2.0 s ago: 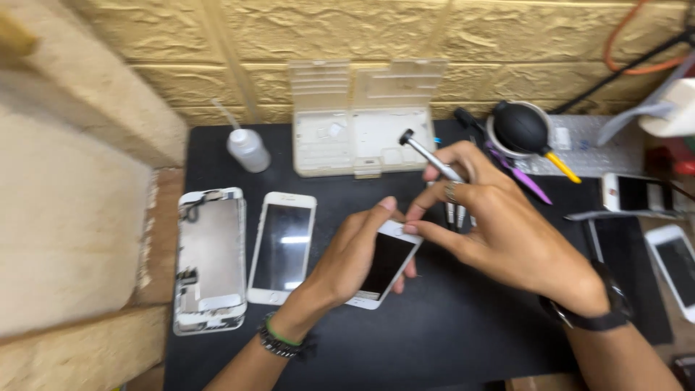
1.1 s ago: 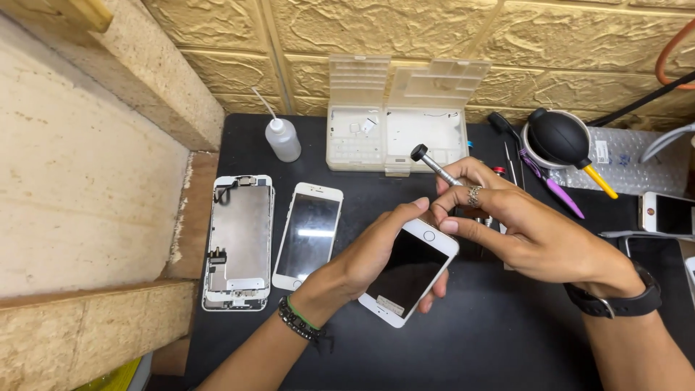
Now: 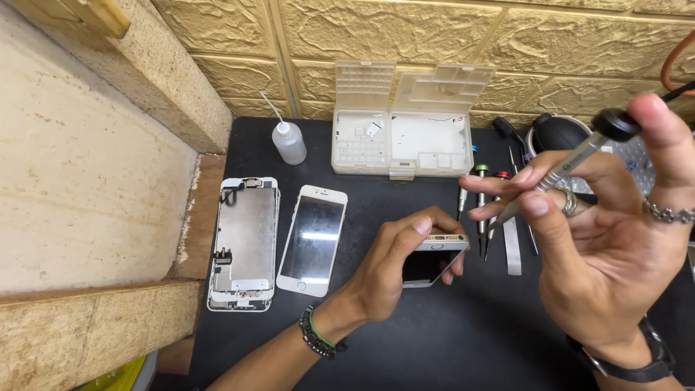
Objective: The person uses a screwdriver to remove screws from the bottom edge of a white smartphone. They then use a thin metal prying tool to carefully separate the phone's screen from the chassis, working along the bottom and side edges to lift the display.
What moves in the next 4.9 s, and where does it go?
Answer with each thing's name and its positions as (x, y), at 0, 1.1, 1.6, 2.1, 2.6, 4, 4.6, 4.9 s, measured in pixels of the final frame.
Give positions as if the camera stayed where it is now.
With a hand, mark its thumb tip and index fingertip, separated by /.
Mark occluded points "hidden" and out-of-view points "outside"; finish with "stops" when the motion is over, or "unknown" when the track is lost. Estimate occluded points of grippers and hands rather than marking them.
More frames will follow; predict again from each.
white smartphone with gold edges: (430, 261) (430, 260) (429, 258) (429, 259) (430, 260) (425, 269) (416, 271) (417, 275)
silver screwdriver with black cap: (559, 174) (531, 192) (530, 191) (529, 192) (527, 193) (478, 190) (491, 167) (499, 128)
left hand: (427, 219)/(462, 252) (428, 221)/(459, 253) (429, 220)/(460, 252) (428, 219)/(460, 250) (429, 221)/(460, 254) (441, 210)/(447, 250) (433, 206)/(444, 247) (439, 210)/(443, 256)
right hand: (533, 193)/(648, 107) (492, 203)/(595, 160) (488, 204)/(593, 159) (487, 205)/(590, 161) (489, 203)/(591, 158) (458, 242)/(447, 227) (466, 221)/(456, 202) (459, 151)/(464, 140)

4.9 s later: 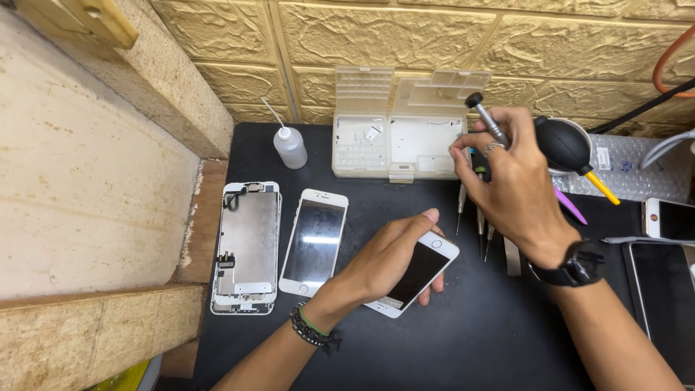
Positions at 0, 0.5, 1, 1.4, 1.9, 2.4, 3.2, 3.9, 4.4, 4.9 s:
white smartphone with gold edges: (416, 274) (417, 274) (426, 259) (422, 254) (428, 256) stops
silver screwdriver with black cap: (494, 128) (472, 120) (507, 130) (536, 193) (522, 219) (516, 218) (504, 227) (477, 223) (487, 222) (489, 221)
left hand: (436, 209)/(442, 254) (430, 210)/(448, 257) (425, 207)/(453, 246) (414, 217)/(457, 251) (419, 226)/(460, 250) (422, 227)/(463, 245) (415, 226)/(465, 247) (418, 225)/(451, 258) (421, 226)/(455, 263) (420, 222)/(450, 265)
right hand: (455, 152)/(460, 141) (444, 139)/(452, 139) (496, 142)/(557, 62) (533, 199)/(593, 130) (505, 224)/(583, 184) (501, 225)/(585, 182) (489, 243)/(561, 197) (450, 246)/(519, 203) (447, 240)/(535, 196) (480, 239)/(545, 191)

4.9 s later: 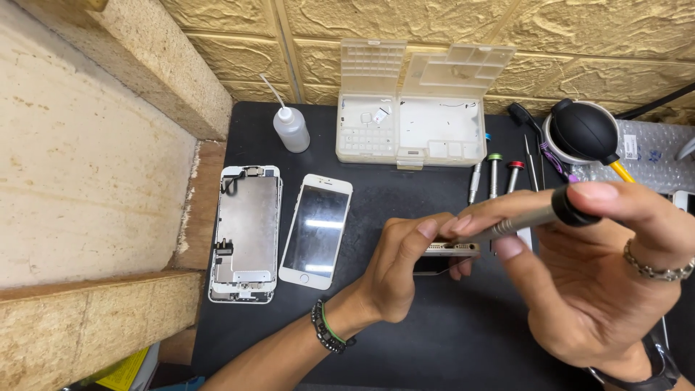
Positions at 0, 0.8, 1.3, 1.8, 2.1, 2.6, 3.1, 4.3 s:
white smartphone with gold edges: (439, 257) (437, 256) (438, 255) (436, 256) (436, 255) (437, 256) (438, 257) (451, 224)
silver screwdriver with black cap: (515, 224) (510, 227) (522, 212) (511, 219) (511, 216) (520, 205) (550, 183) (537, 95)
left hand: (432, 219)/(463, 265) (430, 220)/(467, 257) (430, 219)/(465, 260) (430, 221)/(464, 260) (430, 218)/(468, 260) (429, 219)/(471, 256) (431, 219)/(472, 256) (486, 234)/(466, 175)
right hand: (501, 242)/(590, 194) (452, 266)/(587, 207) (500, 232)/(588, 174) (463, 241)/(587, 187) (466, 237)/(584, 183) (473, 223)/(602, 164) (504, 205)/(650, 114) (510, 88)/(598, 68)

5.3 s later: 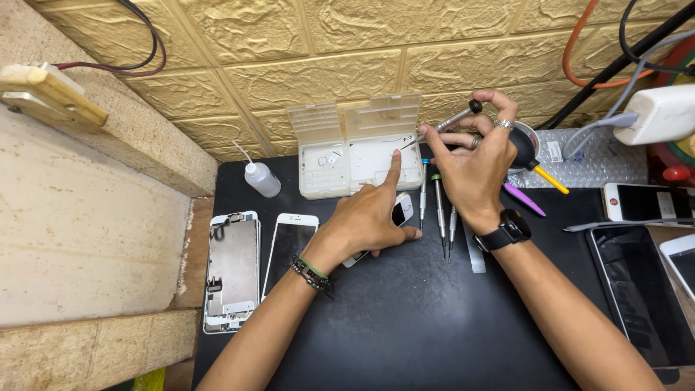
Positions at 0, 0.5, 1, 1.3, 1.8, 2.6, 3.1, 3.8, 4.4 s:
white smartphone with gold edges: (392, 220) (388, 215) (381, 213) (380, 214) (381, 215) (383, 218) (387, 217) (379, 215) (363, 249)
silver screwdriver with black cap: (441, 127) (451, 119) (444, 125) (442, 128) (444, 128) (439, 131) (441, 132) (447, 125) (465, 161)
left hand: (413, 236)/(394, 156) (406, 232)/(385, 148) (401, 232)/(391, 153) (402, 232)/(393, 154) (401, 231)/(394, 156) (403, 237)/(393, 159) (407, 234)/(393, 159) (406, 226)/(397, 146) (398, 235)/(385, 212)
right hand: (429, 128)/(481, 95) (435, 121)/(490, 89) (431, 125)/(484, 94) (428, 129)/(479, 99) (429, 128)/(481, 98) (425, 130)/(474, 102) (427, 132)/(479, 102) (428, 120)/(481, 100) (460, 181)/(472, 114)

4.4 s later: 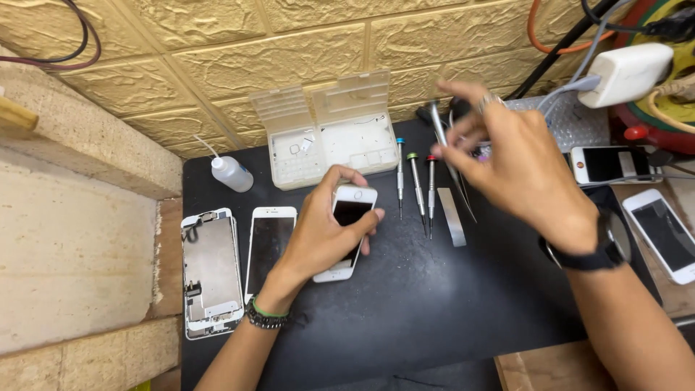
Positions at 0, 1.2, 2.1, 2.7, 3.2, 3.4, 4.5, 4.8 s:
white smartphone with gold edges: (345, 232) (350, 264) (329, 251) (336, 244) stops
silver screwdriver with black cap: (440, 133) (477, 200) (445, 196) (413, 192) stops
thin flat metal prying tool: (452, 217) (457, 208) (367, 189) (381, 212) (370, 216) (367, 218) hidden hidden
left hand: (379, 214)/(364, 192) (376, 247)/(376, 238) (340, 227)/(361, 229) (320, 210)/(366, 219) (316, 217)/(366, 227) (316, 216)/(365, 226) (313, 233)/(362, 231) (313, 236)/(362, 236)
right hand: (436, 154)/(443, 83) (470, 230)/(474, 213) (396, 182)/(379, 184) (399, 224)/(383, 206) (380, 217)/(377, 212) (376, 219)/(381, 217) (371, 222)/(372, 229) (367, 222)/(371, 234)

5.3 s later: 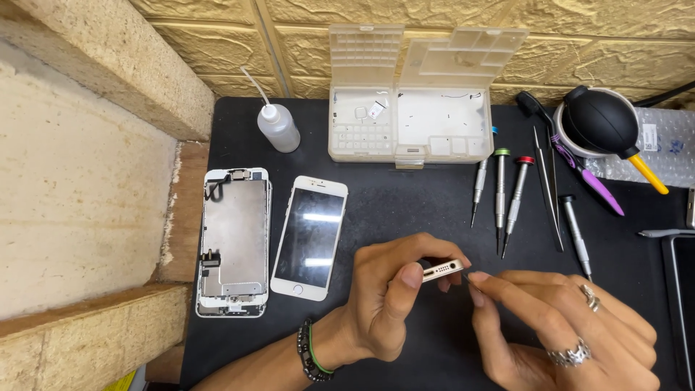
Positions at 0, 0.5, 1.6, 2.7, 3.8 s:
left hand: (415, 265)/(464, 270) (419, 268)/(466, 273) (419, 270)/(469, 274) (421, 261)/(466, 270) (439, 274)/(467, 283)
right hand: (484, 263)/(477, 275) (492, 256)/(476, 277) (469, 272)/(477, 275) (480, 279)/(491, 268) (486, 283)/(474, 271)

